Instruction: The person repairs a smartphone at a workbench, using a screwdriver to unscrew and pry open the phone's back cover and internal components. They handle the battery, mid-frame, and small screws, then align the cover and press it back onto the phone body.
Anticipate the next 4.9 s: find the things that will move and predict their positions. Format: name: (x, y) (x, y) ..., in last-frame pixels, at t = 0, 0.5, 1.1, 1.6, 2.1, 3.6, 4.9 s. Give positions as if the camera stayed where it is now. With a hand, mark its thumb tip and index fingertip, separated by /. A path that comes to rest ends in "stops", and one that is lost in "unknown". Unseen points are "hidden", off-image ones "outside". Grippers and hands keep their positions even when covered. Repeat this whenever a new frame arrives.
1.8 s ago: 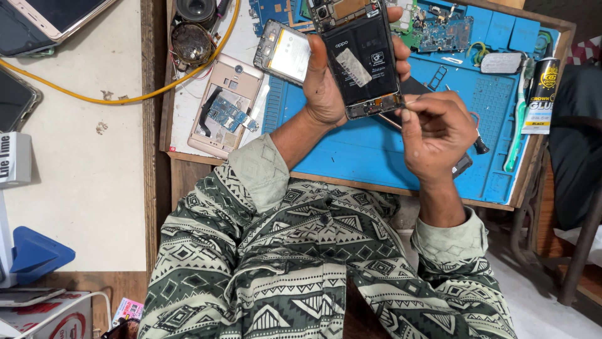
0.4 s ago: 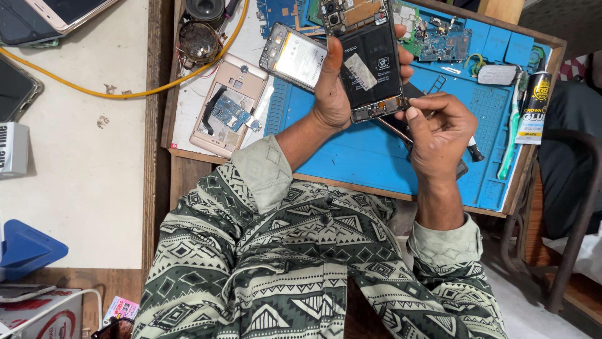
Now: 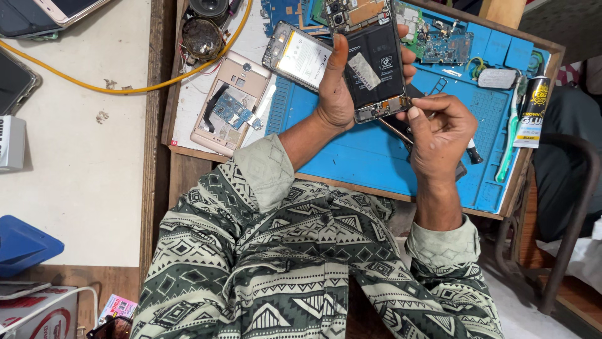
black Oppo smartphone with open back: (371, 58) (372, 57) (379, 59) (364, 47) (365, 54) (374, 71) (376, 90)
left hand: (332, 41)/(400, 33) (339, 35)/(402, 25) (352, 38)/(411, 30) (334, 37)/(399, 15) (337, 43)/(398, 16) (375, 38)/(402, 32) (376, 46)/(412, 50)
right hand: (411, 106)/(415, 104) (415, 104)/(419, 102) (419, 112)/(419, 109) (423, 125)/(424, 121) (384, 133)/(389, 129) (364, 127)/(380, 105) (424, 98)/(427, 91)

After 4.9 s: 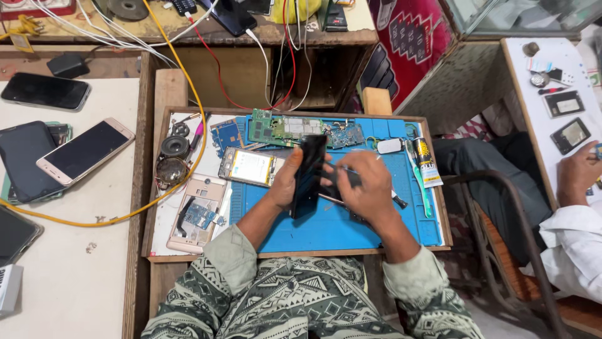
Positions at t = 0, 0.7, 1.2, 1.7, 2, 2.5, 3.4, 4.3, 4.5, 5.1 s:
black Oppo smartphone with open back: (309, 176) (294, 170) (292, 186) (287, 185) (283, 184) (283, 183) (288, 184) stops
copper-colored screwdriver: (331, 199) (331, 199) (331, 199) (332, 185) (329, 192) (322, 200) stops
small thin metal pry blade: hidden (328, 207) (331, 206) (335, 205) hidden hidden (288, 171) (286, 171) (287, 173) (290, 184)
left hand: (296, 148)/(325, 144) (283, 147)/(299, 135) (288, 165)/(292, 143) (284, 175)/(281, 146) (277, 169)/(282, 144) (275, 176)/(280, 141) (282, 179)/(282, 141) (281, 181)/(281, 141) (281, 181)/(281, 141) (284, 176)/(280, 140)
right hand: (340, 173)/(338, 168) (340, 222)/(330, 212) (339, 217)/(334, 210) (347, 204)/(339, 198) (338, 209)/(335, 203) (327, 196)/(327, 190) (292, 173)/(294, 168) (288, 175)/(291, 171) (289, 176)/(292, 174) (294, 188)/(296, 185)

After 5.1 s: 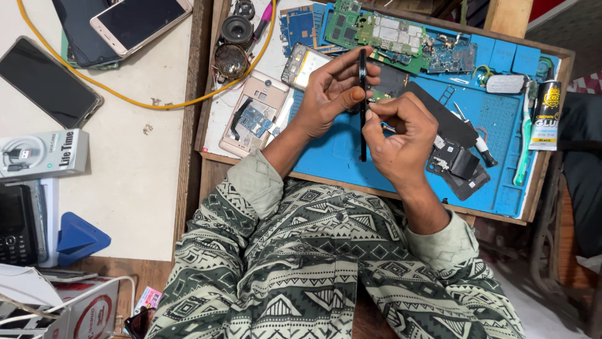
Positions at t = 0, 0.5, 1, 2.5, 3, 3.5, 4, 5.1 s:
black Oppo smartphone with open back: (363, 105) (364, 102) (366, 100) (347, 109) (349, 109) stops
small thin metal pry blade: (367, 106) (369, 126) (371, 144) (382, 90) (373, 74) (375, 75) (373, 78) (376, 122)
left hand: (362, 95)/(367, 46) (365, 91)/(367, 48) (362, 86)/(363, 47) (311, 60)/(368, 63) (315, 61)/(368, 67) (317, 60)/(370, 67) (318, 62)/(370, 72) (318, 61)/(371, 66)
right hand: (370, 112)/(374, 109) (372, 129)/(374, 126) (373, 145)/(375, 143) (388, 95)/(389, 89) (378, 78)/(380, 74) (379, 80)/(382, 76) (376, 81)/(378, 79) (380, 126)/(381, 125)

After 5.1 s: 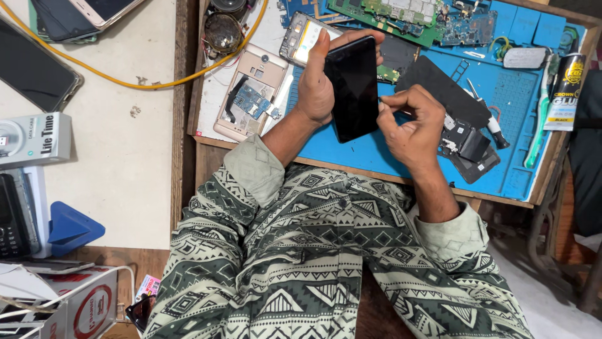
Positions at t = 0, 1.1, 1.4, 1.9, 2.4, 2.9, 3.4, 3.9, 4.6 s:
small thin metal pry blade: (380, 100) (379, 127) (380, 129) (399, 96) (390, 56) (390, 51) (390, 50) hidden hidden
left hand: (318, 32)/(376, 36) (318, 35)/(374, 39) (320, 34)/(374, 43) (325, 32)/(381, 36) (329, 35)/(388, 41) (329, 34)/(389, 38) (330, 33)/(389, 41) (326, 41)/(384, 50) (325, 43)/(380, 54)
right hand: (384, 104)/(385, 103) (383, 134)/(387, 134) (383, 136)/(387, 136) (402, 104)/(406, 91) (394, 61)/(395, 55) (393, 56)/(395, 49) (392, 55)/(395, 50) (388, 63)/(392, 63) (388, 76)/(392, 75)

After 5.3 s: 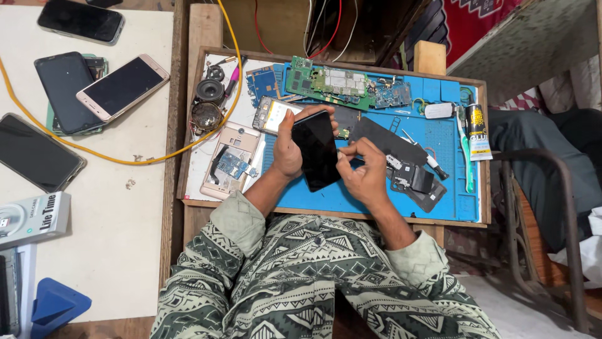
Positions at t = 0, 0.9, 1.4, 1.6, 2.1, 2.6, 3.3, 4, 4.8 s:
small thin metal pry blade: (339, 151) (341, 171) (342, 180) (341, 182) (342, 187) (340, 183) (340, 180) (358, 181) (357, 184)
left hand: (287, 108)/(329, 109) (286, 113)/(329, 114) (285, 114)/(328, 113) (284, 115)/(328, 114) (282, 113)/(327, 116) (266, 109)/(307, 109) (279, 112)/(302, 109) (302, 109)/(306, 102) (294, 109)/(299, 104)
right hand: (341, 153)/(344, 153) (345, 174)/(348, 173) (344, 184)/(347, 185) (344, 186)/(347, 187) (345, 190)/(348, 190) (343, 186)/(345, 185) (343, 183)/(344, 179) (359, 180)/(360, 177) (362, 184)/(363, 184)

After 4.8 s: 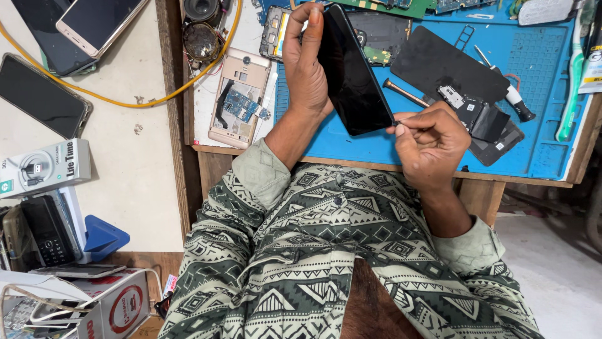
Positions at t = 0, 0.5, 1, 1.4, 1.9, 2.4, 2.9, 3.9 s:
small thin metal pry blade: (396, 123) (396, 120) (389, 113) (388, 106) (388, 112) (385, 129) (392, 108) (391, 33)
left hand: (314, 21)/(321, 12) (318, 23)/(328, 19) (330, 27)/(338, 28) (334, 25)/(340, 24) (327, 22)/(338, 22) (316, 14)/(332, 9) (318, 8)/(341, 6) (322, 21)/(360, 27)
right hand: (402, 123)/(403, 123) (399, 120)/(402, 120) (393, 111)/(395, 108) (391, 108)/(395, 106) (391, 112)/(392, 108) (391, 126)/(394, 123) (398, 104)/(400, 103) (395, 33)/(399, 25)

